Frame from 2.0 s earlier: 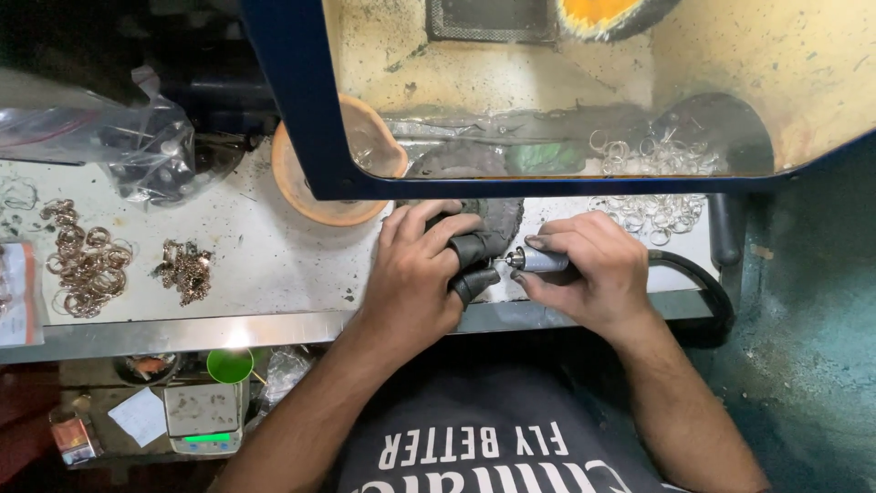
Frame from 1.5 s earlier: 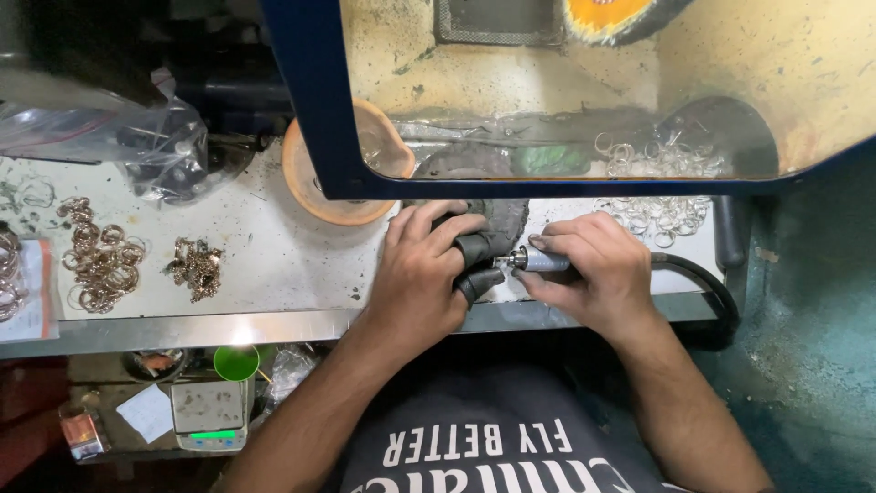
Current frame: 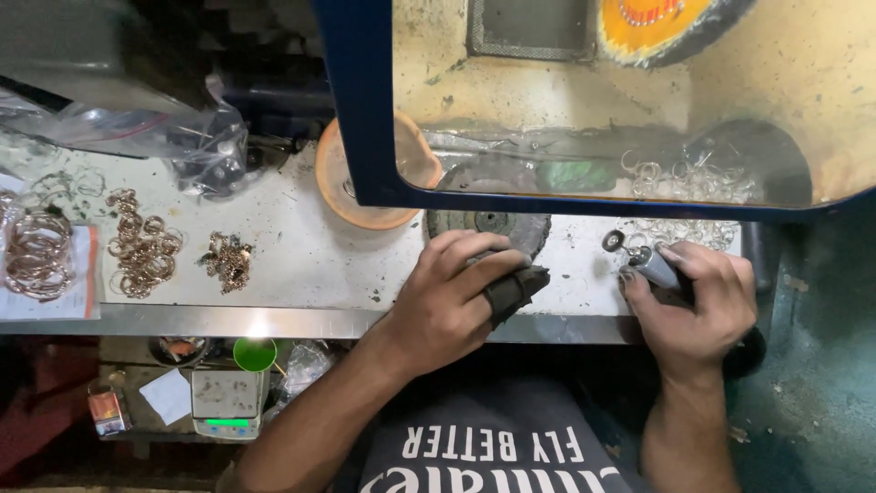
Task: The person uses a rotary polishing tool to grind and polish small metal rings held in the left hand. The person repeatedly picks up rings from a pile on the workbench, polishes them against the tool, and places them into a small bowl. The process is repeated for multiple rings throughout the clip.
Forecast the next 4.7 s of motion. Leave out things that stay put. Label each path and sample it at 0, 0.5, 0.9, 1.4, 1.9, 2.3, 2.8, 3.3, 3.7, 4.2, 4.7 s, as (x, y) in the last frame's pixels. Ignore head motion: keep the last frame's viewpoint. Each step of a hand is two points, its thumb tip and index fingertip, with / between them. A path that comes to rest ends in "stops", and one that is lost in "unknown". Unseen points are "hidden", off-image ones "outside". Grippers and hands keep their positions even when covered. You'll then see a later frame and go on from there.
grey rotary polishing handpiece: (658, 270) (662, 274) (756, 270) (697, 226) (722, 232) (593, 257) (553, 254) (543, 258) (607, 250) (617, 222) (599, 268)
left hand: (517, 287)/(497, 292) (383, 215)/(359, 190) (461, 320)/(445, 278) (502, 310)/(500, 280) (507, 313)/(502, 275) (505, 295)/(495, 261) (495, 294)/(475, 269) (476, 287)/(486, 266) (515, 280)/(496, 264) (514, 279)/(494, 265) (496, 278)/(493, 263)
right hand: (637, 262)/(667, 258) (637, 266)/(672, 258) (708, 260)/(777, 257) (672, 224)/(706, 163) (690, 221)/(729, 162) (563, 269)/(586, 221) (541, 277)/(545, 217) (525, 279)/(546, 228) (587, 248)/(610, 227) (605, 230)/(638, 205) (577, 273)/(603, 254)

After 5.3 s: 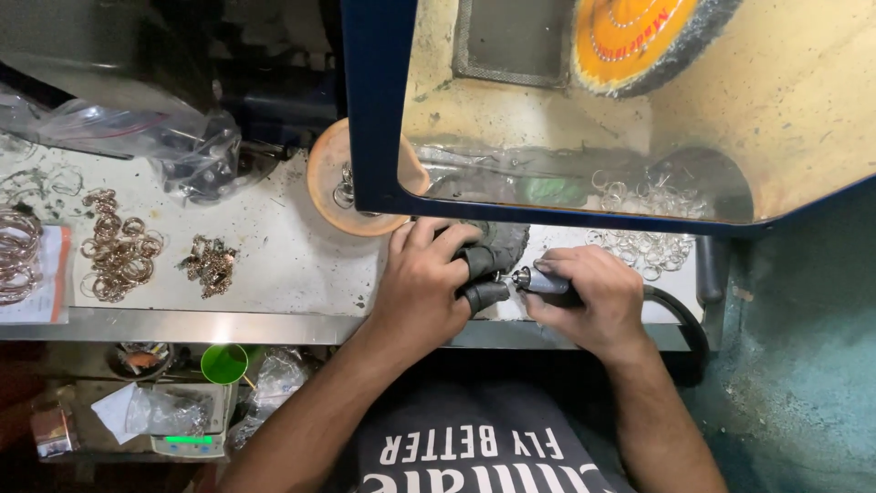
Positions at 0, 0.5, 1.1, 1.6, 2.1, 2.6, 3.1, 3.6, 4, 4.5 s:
grey rotary polishing handpiece: (547, 281) (548, 280) (547, 279) (546, 279) (549, 280) (550, 280) (547, 280) (611, 273) (610, 270) (619, 279)
left hand: (495, 287)/(474, 275) (491, 288)/(476, 275) (486, 287)/(475, 275) (494, 287)/(480, 275) (497, 287)/(479, 273) (490, 284)/(477, 274) (493, 283)/(474, 277) (463, 282)/(460, 282) (464, 281)/(458, 278) (436, 277)/(413, 268)
right hand: (522, 288)/(543, 270) (522, 286)/(541, 267) (521, 286)/(540, 266) (521, 287)/(539, 266) (523, 285)/(540, 266) (525, 284)/(543, 268) (521, 287)/(541, 267) (588, 263)/(615, 263) (587, 259)/(616, 262) (593, 266)/(622, 262)

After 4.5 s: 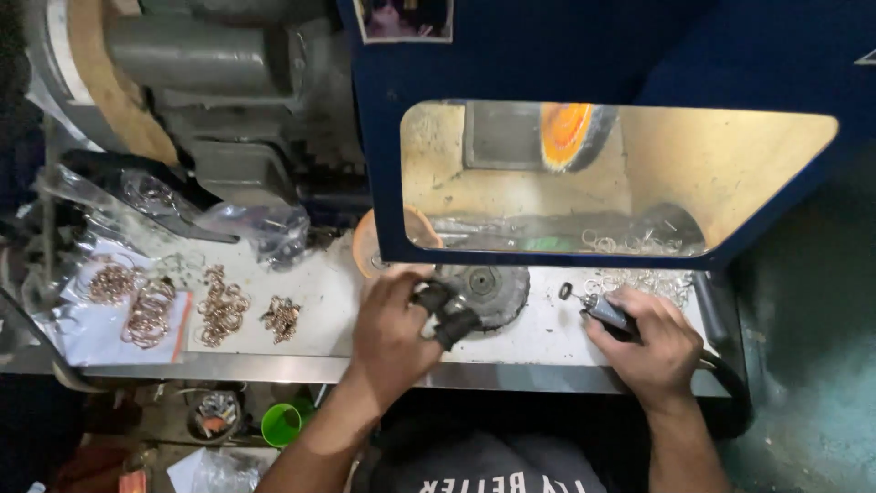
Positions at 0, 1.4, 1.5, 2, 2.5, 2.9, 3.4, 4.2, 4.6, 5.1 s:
grey rotary polishing handpiece: (612, 315) (580, 370) (601, 353) (643, 289) (683, 288) (572, 305) (541, 291) (588, 303) (595, 291) (586, 287)
left hand: (451, 316)/(432, 309) (520, 401)/(535, 364) (527, 395)/(509, 358) (500, 355)/(499, 321) (500, 353)/(502, 323) (498, 339)/(492, 303) (498, 345)/(482, 312) (485, 327)/(482, 318) (503, 330)/(492, 317) (510, 331)/(496, 317)
right hand: (589, 307)/(610, 300) (544, 375)/(547, 357) (568, 352)/(571, 327) (624, 293)/(659, 304) (651, 278)/(669, 288) (554, 311)/(558, 291) (518, 314)/(542, 275) (564, 305)/(591, 283) (580, 292)/(606, 279) (573, 288)/(595, 279)

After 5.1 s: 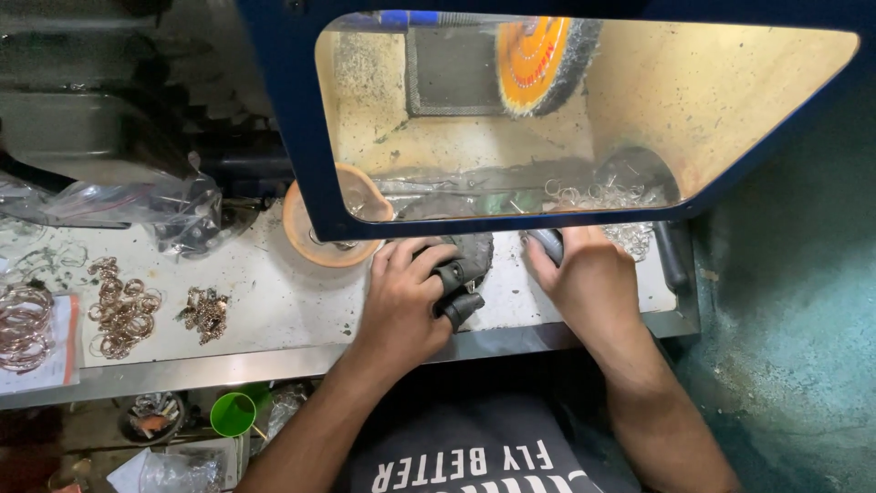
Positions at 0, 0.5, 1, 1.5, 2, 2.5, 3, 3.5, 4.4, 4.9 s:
grey rotary polishing handpiece: (547, 245) (542, 282) (517, 283) stops
left hand: (472, 301)/(455, 288) (446, 299)/(446, 290) (473, 298)/(452, 287) stops
right hand: (534, 247)/(556, 235) (531, 287)/(544, 270) (494, 292)/(511, 269) (495, 292)/(513, 271) (496, 288)/(508, 268) (495, 290)/(506, 268) (495, 290)/(510, 268) (497, 287)/(513, 271) (494, 288)/(510, 270) (498, 288)/(505, 269)

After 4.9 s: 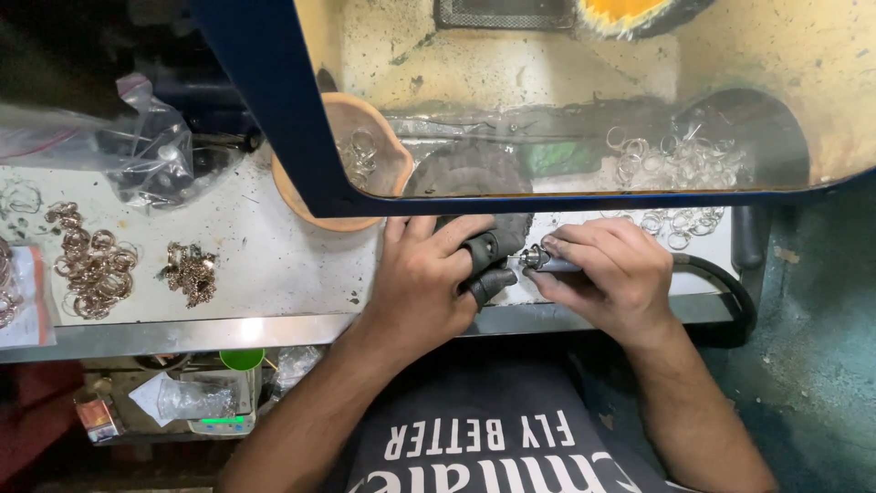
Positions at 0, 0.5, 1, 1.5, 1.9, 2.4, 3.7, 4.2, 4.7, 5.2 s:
grey rotary polishing handpiece: (558, 260) (593, 265) (549, 292) (546, 295) (546, 295) (547, 291) (574, 265) (551, 274) stops
small silver ring: (505, 263) (500, 260) (508, 260) (507, 264) (508, 263) (508, 261) hidden (502, 267) (487, 271) (495, 262)
left hand: (500, 275)/(483, 259) (500, 275)/(478, 260) (461, 292)/(461, 273) (474, 276)/(463, 272) (465, 275)/(462, 275) (457, 280)/(461, 274) (503, 272)/(481, 236) (508, 280)/(481, 252) (518, 287)/(483, 250) (505, 276)/(476, 250)
right hand: (534, 264)/(545, 243) (568, 266)/(596, 247) (537, 303)/(566, 287) (534, 304)/(557, 287) (534, 303)/(554, 284) (537, 302)/(564, 283) (548, 272)/(581, 248) (530, 286)/(549, 264) stops

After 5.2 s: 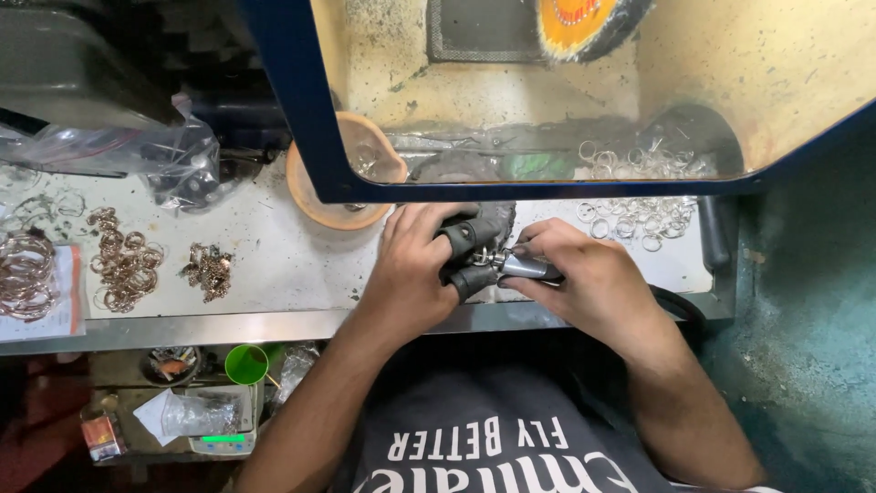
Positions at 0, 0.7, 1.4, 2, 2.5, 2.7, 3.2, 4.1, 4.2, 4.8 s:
grey rotary polishing handpiece: (528, 267) (528, 269) (528, 268) (535, 268) (537, 263) (537, 258) (537, 259) (537, 257) (536, 258) (553, 262)
left hand: (490, 270)/(463, 246) (477, 267)/(467, 255) (476, 269)/(462, 248) (491, 272)/(473, 257) (491, 272)/(474, 255) (489, 270)/(472, 256) (488, 270)/(465, 263) (485, 269)/(468, 258) (483, 267)/(467, 260) (461, 264)/(456, 263)
right hand: (513, 278)/(524, 255) (515, 282)/(526, 257) (514, 280)/(527, 256) (518, 281)/(532, 257) (522, 274)/(534, 248) (514, 268)/(535, 245) (511, 266)/(534, 246) (509, 265)/(535, 243) (509, 266)/(533, 244) (521, 266)/(549, 250)

